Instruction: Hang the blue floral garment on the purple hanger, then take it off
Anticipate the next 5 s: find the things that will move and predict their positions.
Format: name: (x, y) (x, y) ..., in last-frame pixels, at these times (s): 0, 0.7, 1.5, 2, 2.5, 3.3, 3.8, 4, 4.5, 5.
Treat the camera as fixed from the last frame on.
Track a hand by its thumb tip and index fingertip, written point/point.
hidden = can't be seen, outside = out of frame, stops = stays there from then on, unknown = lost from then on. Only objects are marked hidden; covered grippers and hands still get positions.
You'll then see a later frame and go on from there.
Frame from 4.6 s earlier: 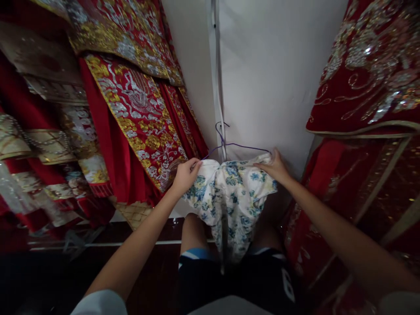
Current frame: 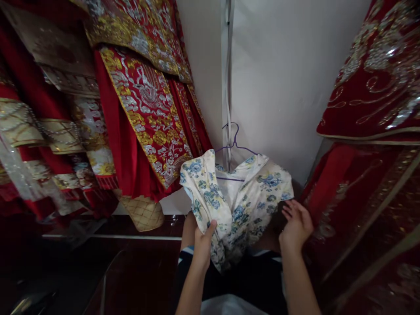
blue floral garment: (233, 203) (226, 200) (235, 193) (228, 192) (235, 198) (230, 191) (235, 206) (236, 217) (234, 249) (227, 226)
left hand: (216, 221)/(210, 211) (218, 225)/(211, 216) (238, 225)/(240, 225) (234, 227)/(239, 221) (234, 197)/(235, 189) (183, 158)/(186, 161) unknown
right hand: (295, 203)/(294, 200) (234, 213)/(238, 228) (237, 217)/(233, 230) (233, 167)/(232, 168) (241, 155)/(237, 162) (235, 191)/(237, 202) (238, 215)/(238, 225) (236, 223)/(237, 225) (233, 221)/(234, 224) (244, 206)/(241, 199)

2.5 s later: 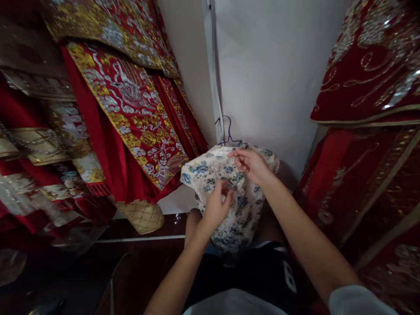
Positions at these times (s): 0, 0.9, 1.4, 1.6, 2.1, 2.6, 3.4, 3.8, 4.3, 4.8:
blue floral garment: (231, 192) (226, 186) (233, 201) (234, 211) (234, 244) (225, 221) (221, 204) (228, 204) (231, 204) (240, 188)
left hand: (230, 192)/(231, 184) (175, 157)/(178, 159) unknown
right hand: (234, 148)/(231, 157) (231, 186)/(234, 196) (236, 210)/(237, 219) (235, 217)/(236, 218) (230, 217)/(233, 219) (241, 201)/(238, 193) (242, 175)/(244, 178) (249, 173)/(258, 179) (258, 168)/(259, 154) (274, 149)/(272, 152)

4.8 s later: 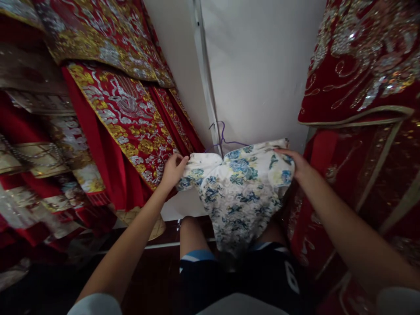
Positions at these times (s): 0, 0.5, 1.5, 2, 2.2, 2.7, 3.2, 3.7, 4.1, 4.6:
blue floral garment: (238, 191) (232, 198) hidden hidden hidden (219, 190) (213, 198) (223, 190) (224, 190) (226, 195)
purple wire hanger: (224, 145) (224, 145) hidden hidden (214, 158) stops
left hand: (189, 158)/(187, 162) (189, 171)/(192, 166) unknown
right hand: (268, 151)/(266, 154) (284, 151)/(272, 156) (244, 274)/(230, 226) (245, 237)/(233, 221) (251, 224)/(241, 219) (226, 204)/(229, 207) (229, 213)/(231, 220) (224, 216)/(227, 224) (225, 162)/(225, 167) (223, 166)/(223, 169)

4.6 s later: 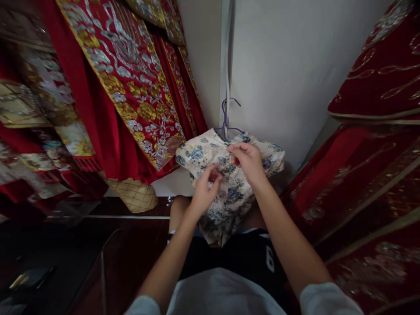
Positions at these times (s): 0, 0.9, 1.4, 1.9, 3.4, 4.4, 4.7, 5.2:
blue floral garment: (228, 179) (225, 179) (217, 176) (230, 175) (258, 221) (211, 189) (211, 191) (223, 193)
left hand: (221, 178)/(221, 167) (237, 144)/(232, 151) (191, 129)/(190, 138) (168, 155)/(173, 153) (242, 216)/(239, 184) (181, 178)/(176, 186) (182, 180)/(175, 191) (185, 157)/(189, 157)
right hand: (231, 148)/(230, 152) (231, 150)/(236, 159) (231, 179)/(234, 186) (228, 190)/(230, 196) (255, 204)/(247, 199) (233, 156)/(229, 147) (230, 160)/(226, 161) (248, 163)/(249, 166)

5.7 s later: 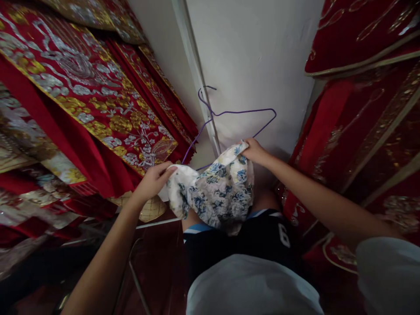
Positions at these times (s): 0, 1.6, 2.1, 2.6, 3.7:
blue floral garment: (215, 190) (228, 167) (230, 161) (219, 171) (194, 199)
purple wire hanger: (220, 129) (220, 129) (220, 129) (220, 129) (176, 136)
left hand: (175, 169)/(173, 176) (182, 137)/(178, 142) unknown
right hand: (238, 151)/(240, 154) (256, 123)/(258, 121) (246, 125)/(242, 139) (278, 119)/(255, 129) (200, 212)/(171, 185)

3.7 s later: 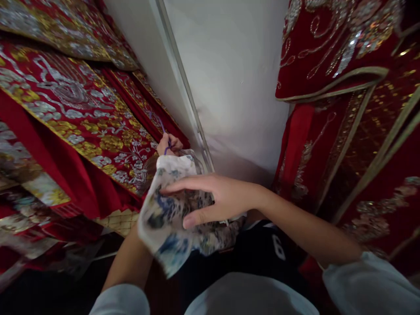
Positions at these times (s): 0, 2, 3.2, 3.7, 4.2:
blue floral garment: (184, 214) (204, 185) (208, 185) stops
purple wire hanger: (168, 152) (188, 148) stops
left hand: (165, 128)/(170, 146) (180, 187)/(180, 181) (196, 209)/(194, 204) (215, 209)/(214, 204) (221, 212)/(222, 211)

